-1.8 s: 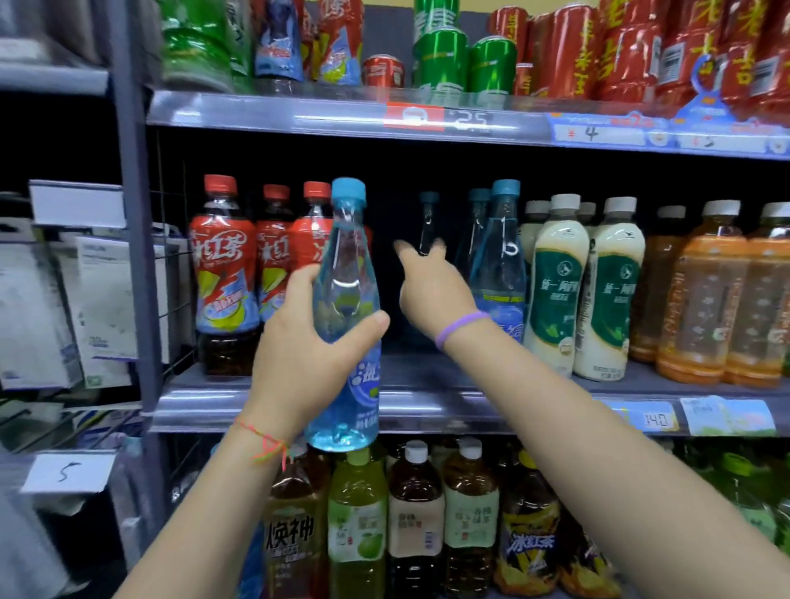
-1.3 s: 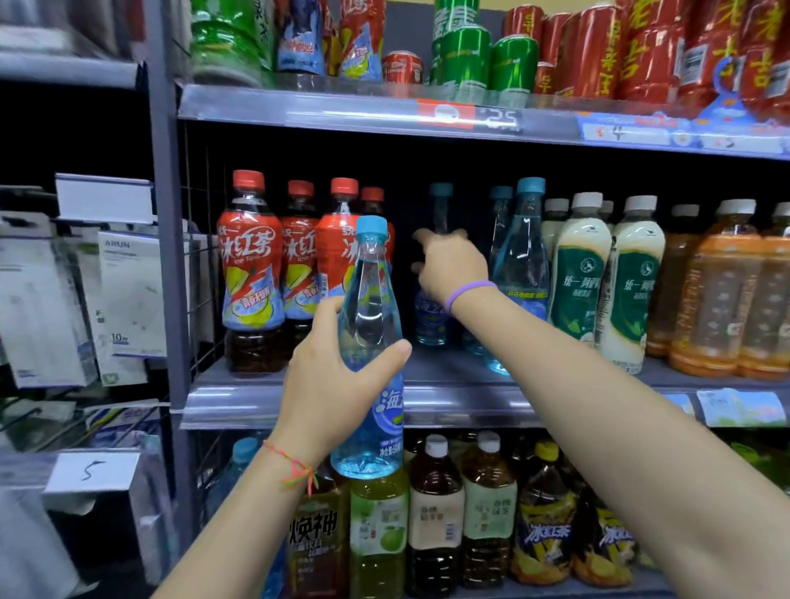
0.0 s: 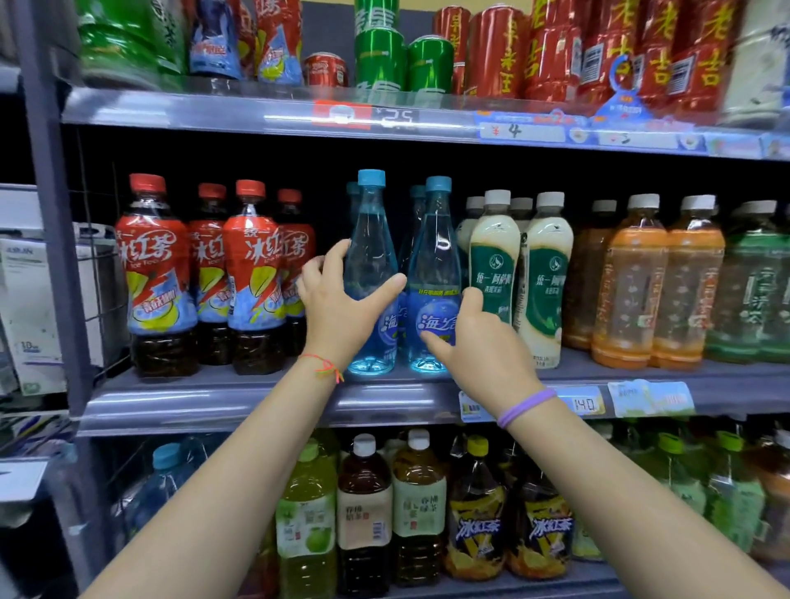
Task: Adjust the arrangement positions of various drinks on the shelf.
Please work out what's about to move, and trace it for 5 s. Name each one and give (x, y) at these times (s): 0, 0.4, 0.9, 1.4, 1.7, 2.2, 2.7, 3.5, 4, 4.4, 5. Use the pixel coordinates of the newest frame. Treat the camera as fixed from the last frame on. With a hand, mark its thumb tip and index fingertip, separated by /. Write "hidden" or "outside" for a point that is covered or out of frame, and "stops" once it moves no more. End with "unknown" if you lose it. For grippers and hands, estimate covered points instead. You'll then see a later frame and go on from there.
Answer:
red iced tea bottle: (157, 277) (157, 277) (157, 277) (166, 272) (172, 275) (210, 276) (214, 273) (191, 276) (191, 273) (185, 276) (180, 273)
red iced tea bottle: (254, 277) (254, 277) (254, 277) (263, 274) (287, 262) (301, 278) (289, 274) (289, 274) (272, 275) (261, 276) (252, 272)
red iced tea bottle: (211, 274) (211, 274) (211, 274) (211, 274) (211, 274) (211, 274) hidden hidden hidden hidden (193, 210)
left hand: (402, 274)/(350, 243) (363, 244)/(359, 258) (343, 273)/(348, 259) (175, 315)/(174, 292) (184, 302)/(117, 250) (213, 293)/(175, 250) (161, 257)/(207, 273) (198, 285)/(184, 268) (210, 313)/(166, 262) (156, 245)/(196, 257) (166, 251)/(203, 265)
right hand: (425, 325)/(465, 301) (421, 323)/(459, 291) (401, 319)/(401, 314) (222, 305)/(277, 304) (236, 297)/(274, 291) (265, 304)/(314, 306) (169, 315)/(235, 288) (196, 305)/(223, 267) (242, 308)/(275, 290) (303, 255)/(285, 273) (269, 272)/(245, 292)

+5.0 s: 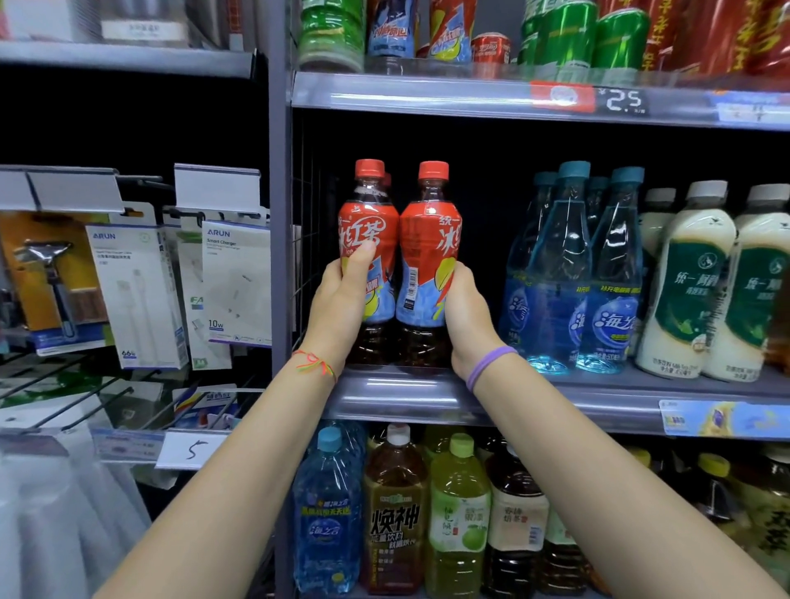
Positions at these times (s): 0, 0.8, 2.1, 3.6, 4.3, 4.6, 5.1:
blue drink bottle: (560, 272) (560, 272) (520, 275) stops
blue drink bottle: (614, 274) (609, 274) (587, 278) stops
blue drink bottle: (595, 216) (595, 216) (559, 236) (580, 266) stops
white and green milk tea bottle: (753, 284) (753, 284) (753, 284) (752, 286) (745, 289) (736, 286) (732, 287)
left hand: (376, 239)/(375, 254) (613, 286)/(516, 246) (535, 221)/(502, 240) (715, 318)/(658, 275) (754, 274)/(607, 258) (750, 268)/(639, 244) (740, 264)/(666, 251)
right hand: (446, 263)/(416, 283) (631, 251)/(624, 251) (615, 249)/(556, 274) (751, 316)/(752, 293) (755, 285)/(713, 274) (732, 285)/(687, 255) (725, 280)/(680, 266)

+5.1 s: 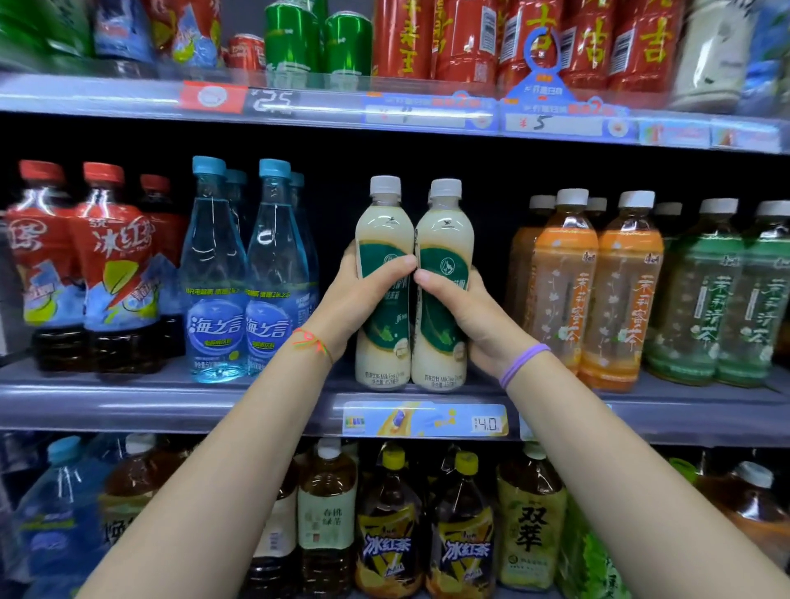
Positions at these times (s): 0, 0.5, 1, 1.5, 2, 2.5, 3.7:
orange tea bottle: (562, 284) (562, 284) (552, 284) (550, 293) (534, 289) (547, 290) (547, 290)
orange tea bottle: (623, 291) (623, 291) (615, 290) (611, 294) (599, 292) stops
green jasmine tea bottle: (758, 294) (758, 294) (758, 294) (758, 294) (758, 294) (758, 294) (738, 297)
left hand: (417, 262)/(398, 250) (435, 269)/(385, 202) (591, 327)/(529, 292) (614, 281)/(513, 259) (575, 256)/(522, 256) (646, 275)/(593, 236) (762, 274)/(646, 249)
right hand: (408, 278)/(431, 264) (465, 256)/(483, 223) (616, 306)/(642, 291) (632, 276)/(603, 266) (612, 264)/(566, 270) (701, 243)/(671, 237) (761, 280)/(692, 269)

